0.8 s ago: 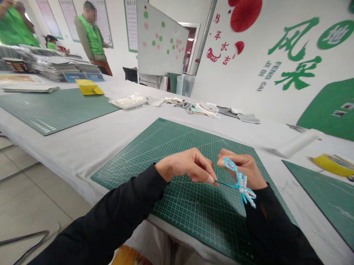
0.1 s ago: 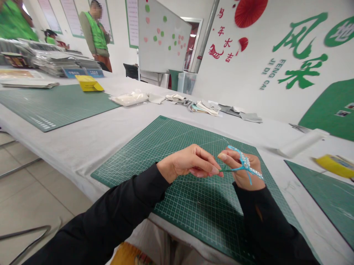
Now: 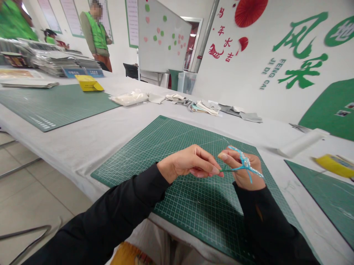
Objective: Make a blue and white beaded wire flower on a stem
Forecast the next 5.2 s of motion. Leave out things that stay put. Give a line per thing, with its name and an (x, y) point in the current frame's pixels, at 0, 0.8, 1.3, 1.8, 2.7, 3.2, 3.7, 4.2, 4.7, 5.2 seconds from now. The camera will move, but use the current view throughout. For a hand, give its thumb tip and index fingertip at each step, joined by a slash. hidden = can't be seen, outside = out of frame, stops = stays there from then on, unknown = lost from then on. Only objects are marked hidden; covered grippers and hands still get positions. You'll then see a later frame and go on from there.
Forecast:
blue and white beaded wire flower on a green stem: (242, 166) (245, 170) (240, 157) (223, 133) (219, 138) (217, 181) (244, 191) (243, 174) (232, 144) (221, 136)
left hand: (219, 174)/(221, 174) (223, 179)/(223, 178) (219, 165)/(218, 165) (214, 145)/(212, 146) (207, 148)/(207, 150) (198, 171)/(202, 178) (217, 184)/(219, 186) (219, 174)/(219, 174) (217, 155)/(216, 156) (211, 147)/(209, 149)
right hand: (219, 157)/(220, 161) (219, 154)/(221, 165) (222, 153)/(223, 156) (224, 151)/(223, 152) (218, 155)/(219, 157) (211, 164)/(211, 168) (219, 164)/(218, 168) (220, 159)/(221, 163) (226, 154)/(227, 159) (221, 153)/(219, 157)

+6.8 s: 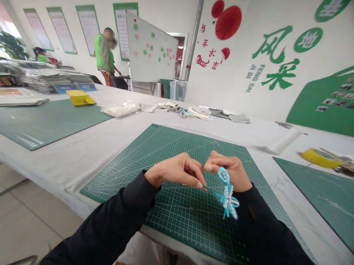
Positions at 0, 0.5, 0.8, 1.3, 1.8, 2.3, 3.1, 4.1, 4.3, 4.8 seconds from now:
blue and white beaded wire flower on a green stem: (226, 197) (222, 165) (216, 151) (225, 163) (222, 158) (206, 139) (207, 141) (217, 205) (224, 197) (224, 179)
left hand: (203, 189)/(206, 192) (204, 173)/(205, 171) (203, 164)/(202, 163) (211, 175)/(210, 175) (208, 171)/(207, 172) (200, 152)/(198, 154) (199, 152)/(198, 154) (197, 192)/(200, 196) (201, 189)/(204, 192) (203, 180)/(204, 180)
right hand: (205, 167)/(205, 172) (211, 159)/(212, 163) (212, 157)/(214, 160) (207, 157)/(207, 165) (211, 154)/(213, 162) (212, 154)/(211, 156) (206, 158)/(205, 160) (201, 174)/(204, 179) (205, 168)/(207, 173) (209, 161)/(211, 167)

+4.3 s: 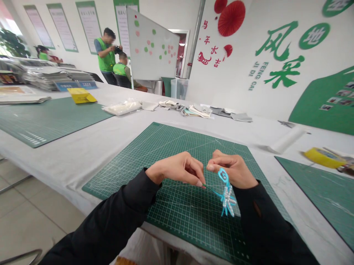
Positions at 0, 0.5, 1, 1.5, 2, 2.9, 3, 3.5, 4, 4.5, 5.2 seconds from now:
blue and white beaded wire flower on a green stem: (225, 196) (225, 177) (215, 148) (209, 141) (208, 143) (203, 175) (205, 187) (221, 207) (220, 167) (211, 142) (211, 142)
left hand: (202, 187)/(205, 190) (204, 178)/(205, 179) (202, 159)/(200, 160) (199, 153)/(198, 153) (198, 153)/(198, 155) (188, 171)/(192, 176) (188, 176)/(192, 182) (198, 194)/(203, 197) (201, 172)/(203, 171) (200, 155)/(198, 156) (200, 156)/(198, 156)
right hand: (206, 166)/(208, 172) (210, 160)/(212, 166) (216, 156)/(216, 161) (211, 156)/(210, 159) (207, 157)/(206, 161) (198, 165)/(203, 171) (197, 169)/(201, 174) (203, 175)/(204, 181) (209, 162)/(212, 167) (210, 155)/(209, 158) (208, 155)/(207, 158)

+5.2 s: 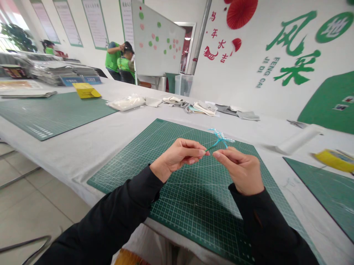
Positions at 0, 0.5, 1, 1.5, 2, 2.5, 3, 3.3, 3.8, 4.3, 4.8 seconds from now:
blue and white beaded wire flower on a green stem: (220, 140) (229, 155) (224, 149) (218, 138) (213, 136) (215, 139) (209, 159) (221, 201) (231, 158) (219, 136) (216, 134)
left hand: (207, 154)/(205, 155) (213, 167)/(213, 168) (212, 162)/(209, 162) (207, 153)/(206, 152) (205, 148)/(204, 148) (204, 149)/(204, 150) (192, 164)/(196, 170) (200, 186)/(204, 191) (213, 167)/(213, 166) (208, 151)/(207, 150) (208, 149)/(205, 151)
right hand: (215, 154)/(213, 157) (212, 155)/(210, 158) (218, 151)/(218, 160) (216, 151)/(215, 156) (214, 152)/(213, 156) (213, 153)/(212, 156) (207, 161)/(210, 168) (211, 172)/(212, 179) (218, 156)/(219, 163) (221, 154)/(219, 156) (220, 155)/(219, 157)

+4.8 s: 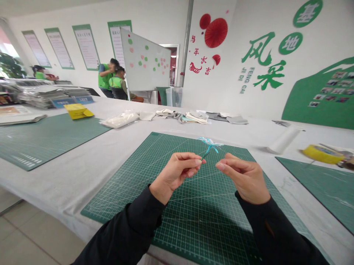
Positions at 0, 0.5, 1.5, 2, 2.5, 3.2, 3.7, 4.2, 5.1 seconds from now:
blue and white beaded wire flower on a green stem: (209, 146) (221, 157) (222, 160) (216, 152) (208, 146) (207, 145) (209, 147) (208, 152) (233, 197)
left hand: (204, 162)/(202, 164) (211, 173)/(209, 175) (211, 175)/(208, 176) (207, 168)/(204, 167) (203, 162)/(202, 163) (202, 160)/(200, 161) (203, 159)/(201, 160) (197, 164)/(200, 165) (214, 196)/(216, 196)
right hand: (216, 165)/(215, 168) (210, 164)/(209, 166) (214, 161)/(216, 171) (217, 159)/(216, 163) (211, 164)/(209, 168) (213, 161)/(212, 164) (215, 162)/(212, 165) (209, 168)/(212, 173) (214, 177)/(218, 184)

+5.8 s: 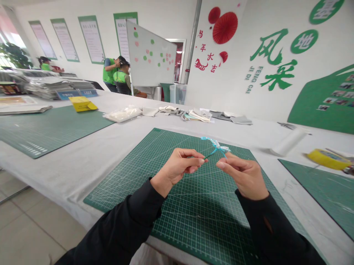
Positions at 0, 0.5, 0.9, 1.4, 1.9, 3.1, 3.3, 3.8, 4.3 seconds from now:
blue and white beaded wire flower on a green stem: (215, 148) (211, 147) (210, 153) (216, 188) (231, 205) (229, 172) (223, 160) (209, 141) (206, 139)
left hand: (208, 162)/(205, 161) (204, 159)/(203, 159) (198, 163)/(201, 164) (196, 180)/(202, 185) (208, 199)/(211, 201) (212, 181)/(213, 179) (210, 171)/(209, 170) (202, 155)/(203, 154) (201, 152)/(201, 152)
right hand: (217, 164)/(216, 168) (213, 164)/(211, 165) (212, 166)/(210, 169) (207, 171)/(209, 175) (212, 172)/(215, 175) (215, 162)/(216, 165) (220, 158)/(220, 160) stops

